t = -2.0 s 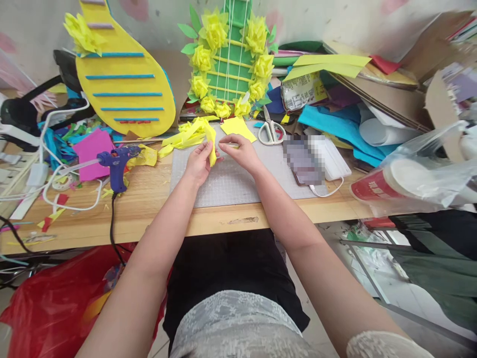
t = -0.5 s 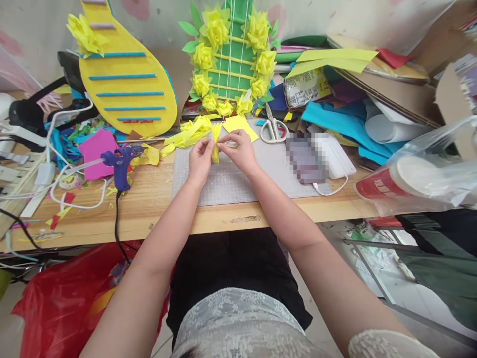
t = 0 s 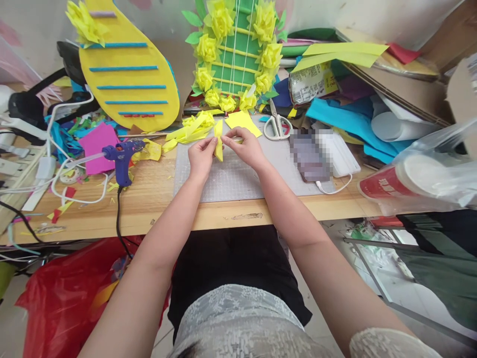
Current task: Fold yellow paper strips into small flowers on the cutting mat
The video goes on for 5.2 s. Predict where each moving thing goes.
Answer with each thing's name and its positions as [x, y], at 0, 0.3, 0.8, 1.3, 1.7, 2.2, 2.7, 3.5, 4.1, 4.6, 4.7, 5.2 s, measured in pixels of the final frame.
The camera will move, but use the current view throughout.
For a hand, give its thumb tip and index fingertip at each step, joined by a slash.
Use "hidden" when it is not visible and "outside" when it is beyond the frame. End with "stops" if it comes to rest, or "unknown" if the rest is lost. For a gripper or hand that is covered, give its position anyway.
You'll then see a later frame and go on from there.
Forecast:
folded yellow paper strip bundle: [219, 141] [219, 140] [221, 141] [218, 140] [219, 142] [218, 142] [216, 136] [215, 126] [212, 137] [213, 139] [213, 140] [209, 140]
white-handled scissors: [277, 121] [277, 121] [277, 121] [277, 121] [277, 121] [277, 121] [274, 121] [265, 139] [244, 142] [242, 142] [242, 142] [246, 140]
small roll of clear tape: hidden hidden hidden hidden hidden hidden [225, 148] [218, 147] [215, 155] [214, 159] stops
left hand: [217, 138]/[219, 139] [216, 138]/[219, 139] [221, 140]/[221, 139] [219, 140]/[217, 140] [221, 139]/[217, 140] [219, 142]/[213, 143] [218, 138]/[214, 132] [215, 134]/[214, 124] [215, 143]/[218, 135] [215, 144]/[216, 135] [215, 147]/[217, 140] [210, 147]/[213, 140]
right hand: [219, 138]/[224, 142] [220, 133]/[228, 140] [222, 130]/[230, 139] [221, 131]/[232, 138] [219, 133]/[232, 141] [220, 142]/[233, 149] [274, 129]/[281, 118] [260, 148]/[269, 140] [242, 152]/[254, 144] [243, 153]/[253, 144] [244, 152]/[253, 144] [250, 150]/[258, 140]

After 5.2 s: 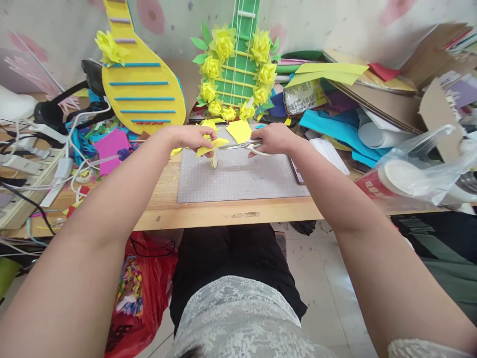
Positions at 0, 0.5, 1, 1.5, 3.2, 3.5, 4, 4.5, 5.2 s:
folded yellow paper strip bundle: [212, 145] [208, 140] [211, 138] [215, 145] [215, 145] [213, 146] [219, 147] [223, 147] [226, 151]
white-handled scissors: [245, 145] [275, 135] stops
small roll of clear tape: [215, 161] [217, 158] [224, 149] [227, 145] [269, 105] stops
left hand: [213, 151]/[215, 145] [213, 142]/[209, 138] [214, 138]/[211, 137] [222, 147]/[211, 138] [215, 141]/[211, 142] [211, 143]/[204, 143] [217, 143]/[207, 145] [221, 146]/[214, 144] [226, 152]/[226, 148]
right hand: [249, 155]/[256, 146] [269, 143]/[278, 140] [248, 135]/[251, 131] [218, 150]/[226, 143] [260, 109]/[265, 108] [234, 128]/[236, 124] [220, 144]/[225, 139] [221, 146]/[234, 140] [230, 146]/[229, 142]

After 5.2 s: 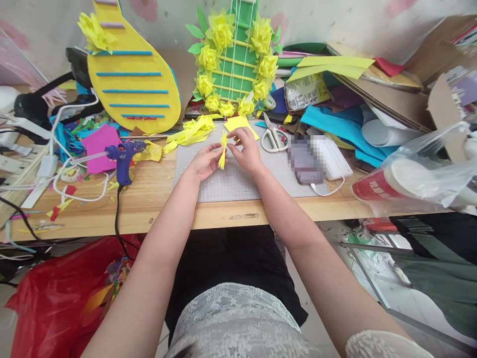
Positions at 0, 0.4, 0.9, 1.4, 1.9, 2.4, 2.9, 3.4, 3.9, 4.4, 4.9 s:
left hand: [223, 150]/[223, 146] [222, 151]/[222, 146] [221, 151]/[219, 143] [217, 151]/[217, 139] [221, 153]/[222, 152] [218, 150]/[219, 149] [218, 152]/[219, 152] [230, 159]/[225, 145] [229, 160]/[227, 144] [226, 154]/[227, 142] [221, 152]/[225, 144]
right hand: [228, 144]/[226, 139] [227, 146]/[225, 142] [225, 148]/[222, 149] [226, 147]/[223, 151] [226, 149]/[223, 151] [222, 151]/[222, 149] [223, 156]/[221, 148] [228, 148]/[225, 147] stops

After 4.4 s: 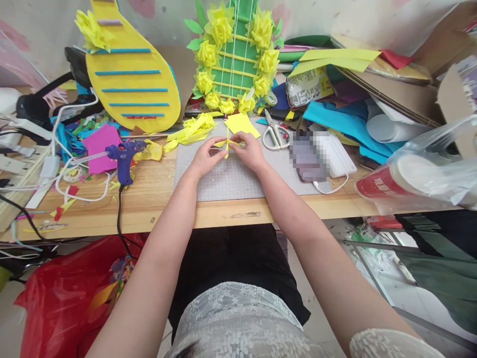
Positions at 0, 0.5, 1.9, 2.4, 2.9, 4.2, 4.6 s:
folded yellow paper strip bundle: [227, 143] [226, 144] [225, 152] [227, 150] [226, 149] [224, 153] [223, 152]
left hand: [227, 153]/[228, 140] [222, 151]/[225, 142] [221, 152]/[224, 153] [217, 151]/[218, 151] [218, 153]/[218, 153] [222, 155]/[220, 155] [218, 152]/[221, 153]
right hand: [230, 145]/[229, 143] [229, 146]/[226, 142] [227, 151]/[226, 153] [234, 150]/[230, 149] [234, 151]/[230, 142] [229, 153]/[228, 153] [226, 152]/[223, 152]

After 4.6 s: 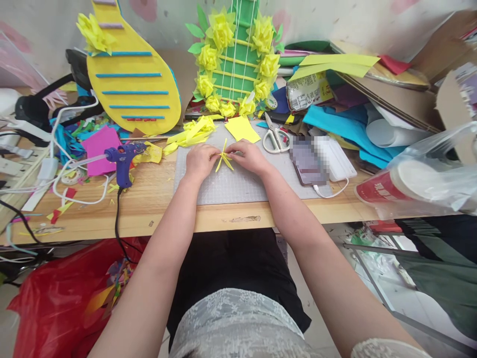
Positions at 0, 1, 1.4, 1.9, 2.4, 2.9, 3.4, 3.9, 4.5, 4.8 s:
white-handled scissors: [274, 135] [274, 135] [274, 135] [274, 135] [274, 135] [274, 135] [271, 134] [275, 121] stops
left hand: [218, 155]/[221, 155] [217, 154]/[220, 154] [218, 154]/[221, 155] [218, 154]/[220, 154] [217, 156]/[215, 154] [210, 153]/[213, 149] [196, 143]/[197, 133] [188, 139]/[187, 136] [196, 140]/[196, 138] [198, 140]/[199, 139]
right hand: [226, 155]/[223, 155] [223, 158]/[223, 150] [226, 154]/[225, 153] [225, 154]/[226, 153] [232, 151]/[231, 151] [234, 151]/[231, 147] [274, 144]/[280, 131] [274, 128]/[282, 117] [238, 136]/[252, 117] [253, 133]/[256, 122]

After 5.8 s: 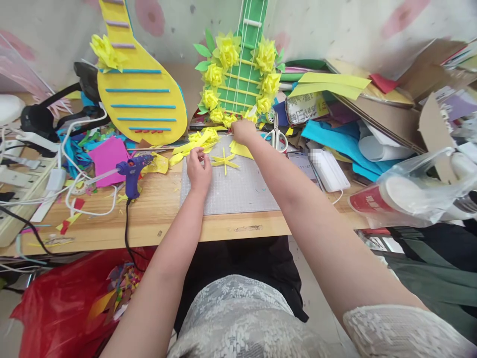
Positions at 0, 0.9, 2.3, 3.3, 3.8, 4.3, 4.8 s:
left hand: [205, 155]/[204, 150] [211, 151]/[207, 146] [206, 168]/[201, 153] [224, 169]/[224, 150] [227, 174]/[229, 159] [222, 171]/[228, 167] [225, 169]/[228, 164]
right hand: [237, 134]/[232, 132] [228, 159]/[228, 161] [234, 158]/[232, 160] [231, 163]/[229, 162] [232, 166]/[226, 164] [230, 169]/[228, 167] [233, 165]/[229, 165]

